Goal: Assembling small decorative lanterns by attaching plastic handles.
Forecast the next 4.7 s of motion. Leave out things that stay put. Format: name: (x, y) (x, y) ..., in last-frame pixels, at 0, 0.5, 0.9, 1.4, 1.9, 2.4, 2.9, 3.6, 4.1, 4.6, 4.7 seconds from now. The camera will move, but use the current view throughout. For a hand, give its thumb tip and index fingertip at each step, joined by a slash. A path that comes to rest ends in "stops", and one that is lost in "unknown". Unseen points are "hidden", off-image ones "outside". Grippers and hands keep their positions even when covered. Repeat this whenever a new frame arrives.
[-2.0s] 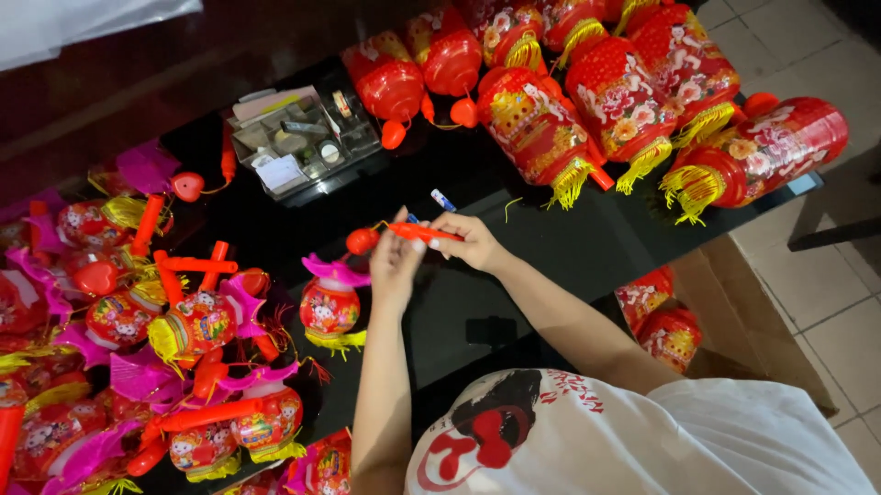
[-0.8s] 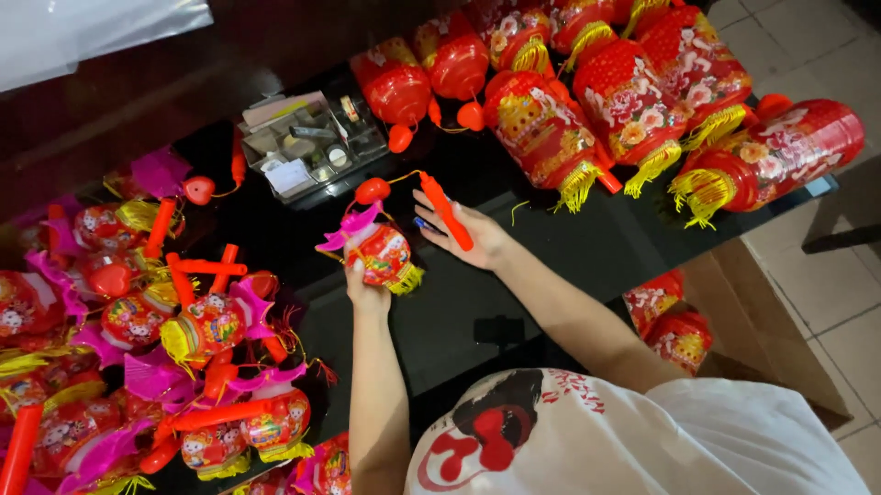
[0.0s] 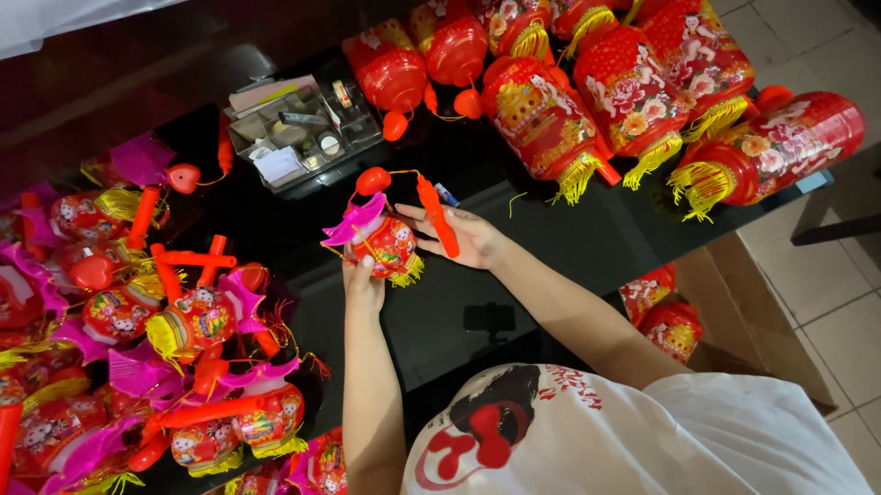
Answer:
left hand: (371, 255)/(360, 222) (365, 254)/(359, 221) (361, 252)/(357, 220) (359, 249)/(356, 221) (350, 244)/(357, 220) (379, 257)/(358, 224) (398, 259)/(364, 223) (383, 249)/(366, 224) (367, 247)/(360, 218) (406, 262)/(366, 219) (408, 262)/(368, 219)

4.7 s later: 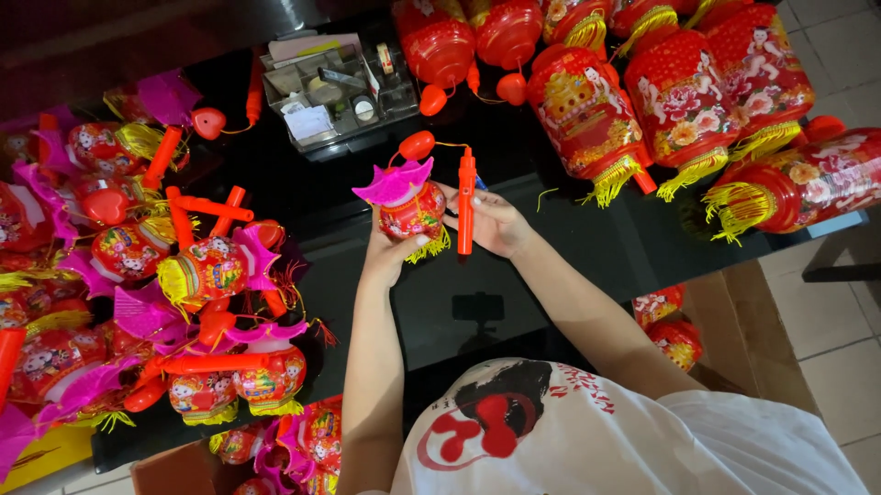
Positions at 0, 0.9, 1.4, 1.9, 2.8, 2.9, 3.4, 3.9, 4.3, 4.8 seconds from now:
left hand: (431, 241)/(395, 191) (412, 225)/(398, 198) (404, 221)/(394, 197) stops

